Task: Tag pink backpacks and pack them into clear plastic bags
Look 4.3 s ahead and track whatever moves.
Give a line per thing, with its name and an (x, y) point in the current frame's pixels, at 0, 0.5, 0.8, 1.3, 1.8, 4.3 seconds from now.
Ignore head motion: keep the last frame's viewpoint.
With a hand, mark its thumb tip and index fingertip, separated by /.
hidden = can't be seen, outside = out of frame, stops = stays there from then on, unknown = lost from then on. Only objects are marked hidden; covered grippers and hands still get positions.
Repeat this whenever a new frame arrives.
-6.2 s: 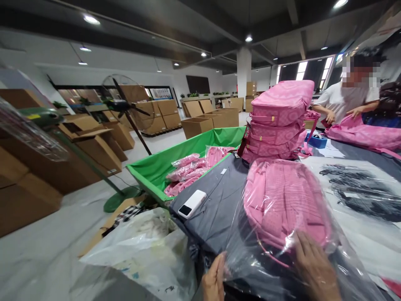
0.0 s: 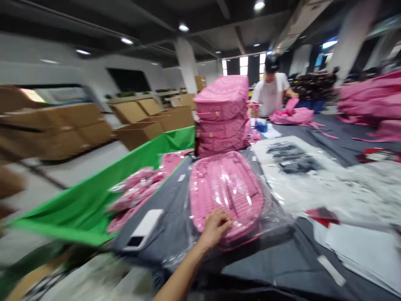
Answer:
pink backpack: (226, 192) (218, 194) (219, 193) (230, 192) (231, 190) (237, 187)
large clear plastic bag: (228, 202) (217, 200) (216, 200) (234, 200) (238, 197) (243, 192)
left hand: (234, 222)/(230, 230) (236, 223)/(230, 229) (237, 224)/(230, 229) (234, 222)/(230, 227) (234, 221)/(231, 226) (207, 228)/(207, 232)

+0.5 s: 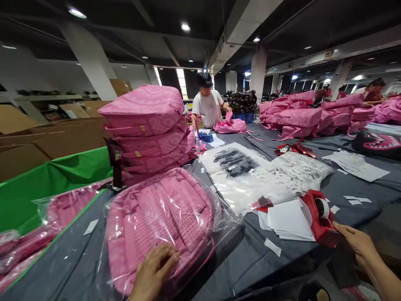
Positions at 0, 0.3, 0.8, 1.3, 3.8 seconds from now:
pink backpack: (160, 224) (162, 223) (178, 215) (180, 212) (188, 206)
large clear plastic bag: (165, 231) (165, 232) (189, 221) (193, 216) (198, 208)
left hand: (181, 251)/(177, 261) (182, 252)/(177, 262) (181, 250)/(177, 259) (181, 250)/(178, 257) (139, 282)/(140, 288)

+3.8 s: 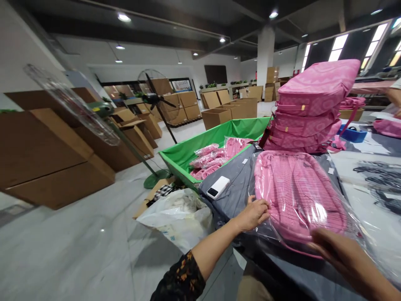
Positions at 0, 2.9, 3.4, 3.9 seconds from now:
pink backpack: (298, 194) (210, 160) stops
large clear plastic bag: (299, 202) (210, 159) stops
pink backpack: (316, 88) hidden hidden (313, 240)

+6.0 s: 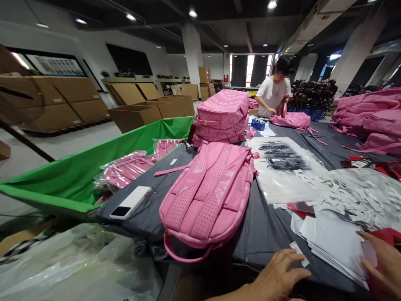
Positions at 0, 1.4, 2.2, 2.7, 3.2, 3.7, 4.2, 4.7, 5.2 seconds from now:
small translucent pouch: (338, 238) (270, 270) hidden hidden (234, 251) (235, 261) (243, 259) (231, 274) (235, 262)
black hang tag: hidden hidden (234, 275) outside (220, 296) (225, 281) (227, 279) hidden hidden
left hand: outside/(316, 272) (269, 292)/(263, 268) unknown
right hand: (353, 251)/(351, 235) (274, 245)/(271, 245) (248, 280)/(248, 281) unknown

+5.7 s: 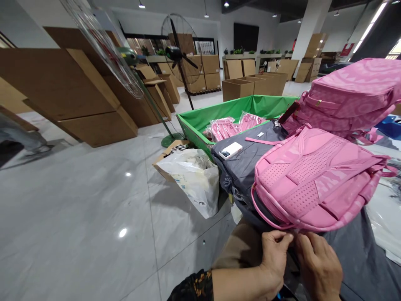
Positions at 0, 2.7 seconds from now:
small translucent pouch: (293, 259) (306, 272)
left hand: (295, 233)/(291, 236) (307, 246)/(299, 243)
right hand: (300, 239)/(298, 238) outside

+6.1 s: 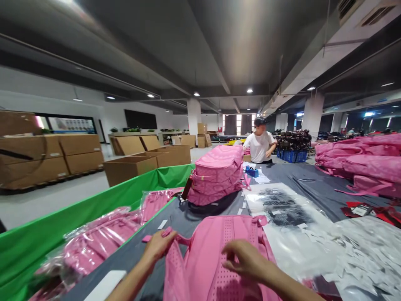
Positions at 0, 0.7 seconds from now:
right hand: (225, 267)/(219, 256) (180, 260)/(183, 263)

